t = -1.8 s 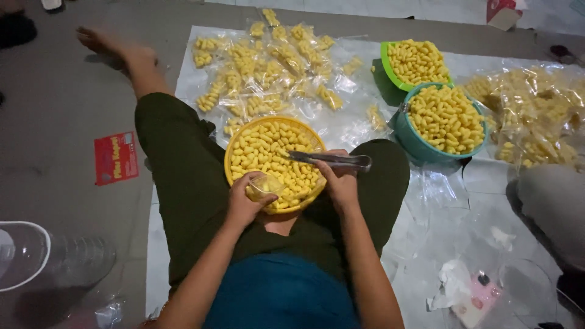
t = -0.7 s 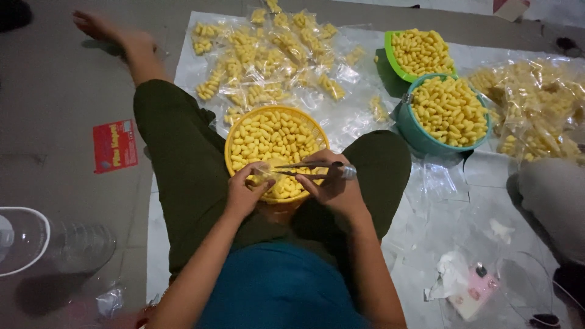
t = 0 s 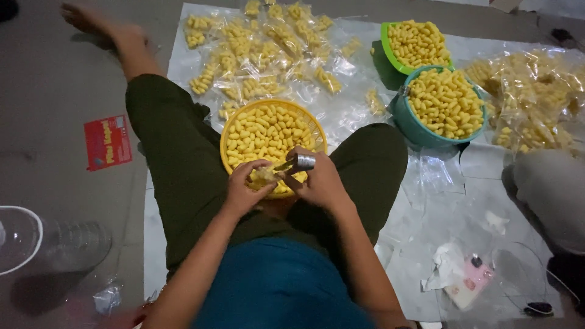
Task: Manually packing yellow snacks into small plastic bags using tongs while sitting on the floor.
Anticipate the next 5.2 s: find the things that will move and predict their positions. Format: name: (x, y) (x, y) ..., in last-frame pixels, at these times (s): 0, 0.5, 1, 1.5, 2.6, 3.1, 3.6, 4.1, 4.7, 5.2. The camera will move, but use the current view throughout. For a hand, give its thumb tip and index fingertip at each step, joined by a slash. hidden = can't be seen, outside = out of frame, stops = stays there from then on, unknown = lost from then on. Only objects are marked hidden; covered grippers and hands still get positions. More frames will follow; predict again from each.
metal tongs: (292, 165) (316, 144) (281, 165) stops
small clear plastic snack bag: (265, 175) (264, 170) (265, 174) (258, 178) (294, 196) (271, 110) (178, 40) stops
small clear plastic snack bag: hidden hidden hidden hidden hidden hidden hidden hidden (420, 178) (247, 158)
left hand: (274, 183)/(270, 161) (265, 173)/(258, 159) (261, 172)/(254, 164) (263, 178)/(256, 170) (280, 194)/(289, 189) (245, 100)/(248, 112) (255, 160)/(251, 147) (253, 172)/(257, 166) (253, 173)/(257, 167) (258, 164)/(270, 149)
right hand: (279, 178)/(286, 165) (306, 148)/(314, 128) (283, 171)/(276, 152) (270, 167)/(271, 165) (303, 166)/(302, 179) (386, 183)/(375, 181) (382, 229)/(390, 226) (379, 236)/(381, 239) (459, 188)/(461, 189) (270, 184)/(267, 174)

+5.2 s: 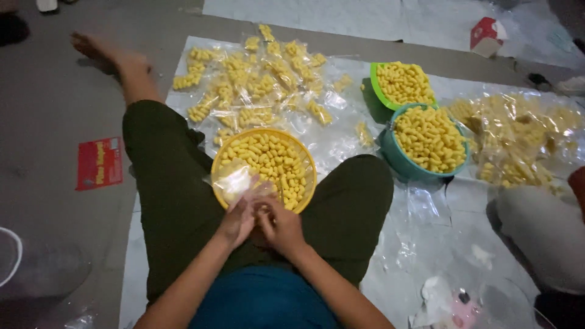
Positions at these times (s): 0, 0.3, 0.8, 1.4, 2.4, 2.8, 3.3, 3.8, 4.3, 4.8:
small clear plastic snack bag: (238, 186) (235, 185) (234, 181) (230, 186) (245, 185) (253, 189) (258, 198) (261, 200) (263, 200) (258, 199)
left hand: (248, 191)/(261, 178) (252, 203)/(257, 181) (246, 206)/(260, 186) (234, 206)/(256, 179) (225, 191)/(215, 170) (230, 190)/(225, 175) (240, 194)/(230, 194) (227, 196)/(235, 199) (234, 193)/(244, 197) (235, 193)/(237, 192)
right hand: (259, 213)/(257, 202) (234, 229)/(244, 221) (247, 227)/(246, 202) (247, 231)/(248, 196) (264, 225)/(260, 198) (272, 218)/(273, 190) (289, 207)/(286, 186) (293, 206)/(289, 190) (290, 212)/(283, 201) (278, 222)/(273, 204)

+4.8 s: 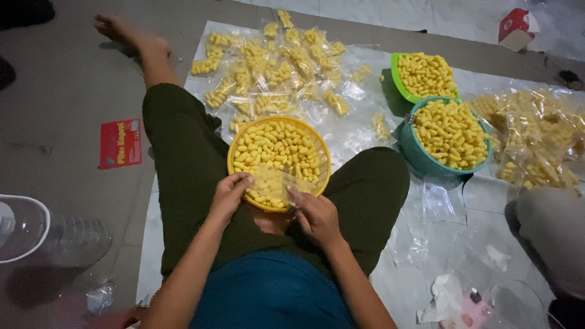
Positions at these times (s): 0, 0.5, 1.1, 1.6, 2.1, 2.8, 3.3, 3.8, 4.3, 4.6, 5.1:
metal tongs: (292, 185) (292, 185) (292, 185) (292, 185) (309, 177) (287, 166) (324, 159) (310, 161) (301, 163) (333, 156) (321, 163)
small clear plastic snack bag: (273, 186) (271, 184) (250, 175) (236, 172) (241, 174) (259, 175) (262, 173) (264, 170) (259, 168) (261, 167) (264, 169)
left hand: (251, 179)/(253, 178) (238, 176)/(243, 178) (275, 207)/(272, 192) (244, 185)/(259, 171) (224, 168)/(249, 167) (242, 168)/(270, 173) (247, 169)/(275, 177) (248, 161)/(280, 170) (274, 181)/(233, 143) (266, 171)/(250, 148) (266, 175)/(250, 147)
right hand: (293, 209)/(288, 191) (296, 206)/(290, 185) (264, 221)/(267, 188) (280, 213)/(272, 201) (311, 184)/(315, 167) (291, 184)/(295, 159) (304, 165)/(313, 155) (290, 167)/(305, 151) (282, 168)/(294, 154) (316, 156)/(329, 148) (306, 166)/(317, 161)

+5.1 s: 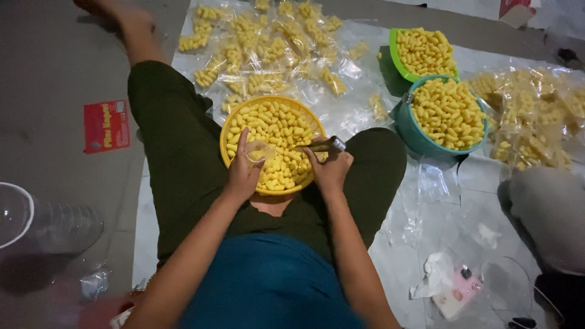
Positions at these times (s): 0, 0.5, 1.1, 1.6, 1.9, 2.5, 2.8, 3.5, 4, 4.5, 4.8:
metal tongs: (320, 145) (327, 146) (300, 140) (316, 136) (319, 140) (310, 146) (312, 123) (331, 124) (331, 130) stops
right hand: (303, 149)/(314, 144) (306, 147)/(319, 136) (294, 151)/(297, 147) (298, 143)/(305, 142) (300, 145)/(312, 139) (285, 154)/(300, 136) (304, 138)/(307, 133) (312, 128)/(325, 114) (311, 133)/(326, 121) (312, 135)/(326, 128) (312, 137)/(323, 129)

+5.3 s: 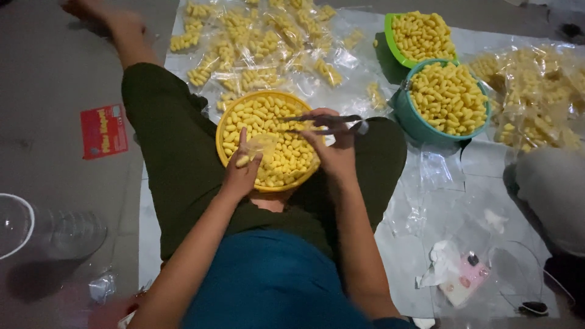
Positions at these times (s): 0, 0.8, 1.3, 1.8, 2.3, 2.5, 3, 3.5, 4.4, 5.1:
metal tongs: (324, 124) (297, 137) (307, 134) (306, 137) (326, 133) (310, 137) (314, 128) (288, 139) (301, 132) (330, 126)
right hand: (296, 131)/(312, 112) (295, 156)/(302, 147) (282, 140)/(295, 122) (294, 147)/(296, 141) (302, 134)/(314, 121) (282, 147)/(295, 127) (298, 134)/(305, 132) (270, 151)/(280, 135) (279, 138)/(294, 122) (303, 132)/(317, 123)

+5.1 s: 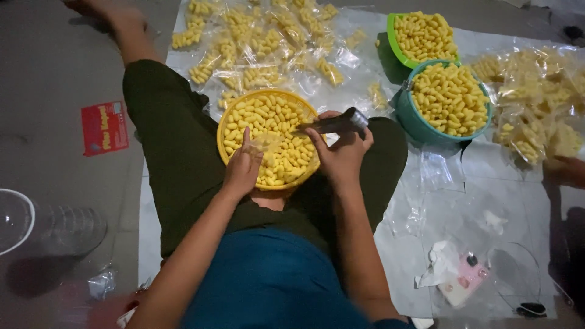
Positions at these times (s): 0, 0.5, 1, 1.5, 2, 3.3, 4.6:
metal tongs: (332, 124) (322, 123) (326, 123) (319, 124) (329, 120) (295, 130) (305, 131)
left hand: (260, 155)/(245, 126) (259, 155)/(244, 127) (263, 152)/(259, 145) (263, 158)/(251, 125) stops
right hand: (305, 129)/(319, 121) (302, 131)/(310, 127) (300, 131)/(314, 120) (288, 132)/(305, 122) (306, 124)/(316, 120) (273, 144)/(284, 134) (276, 135)/(290, 125)

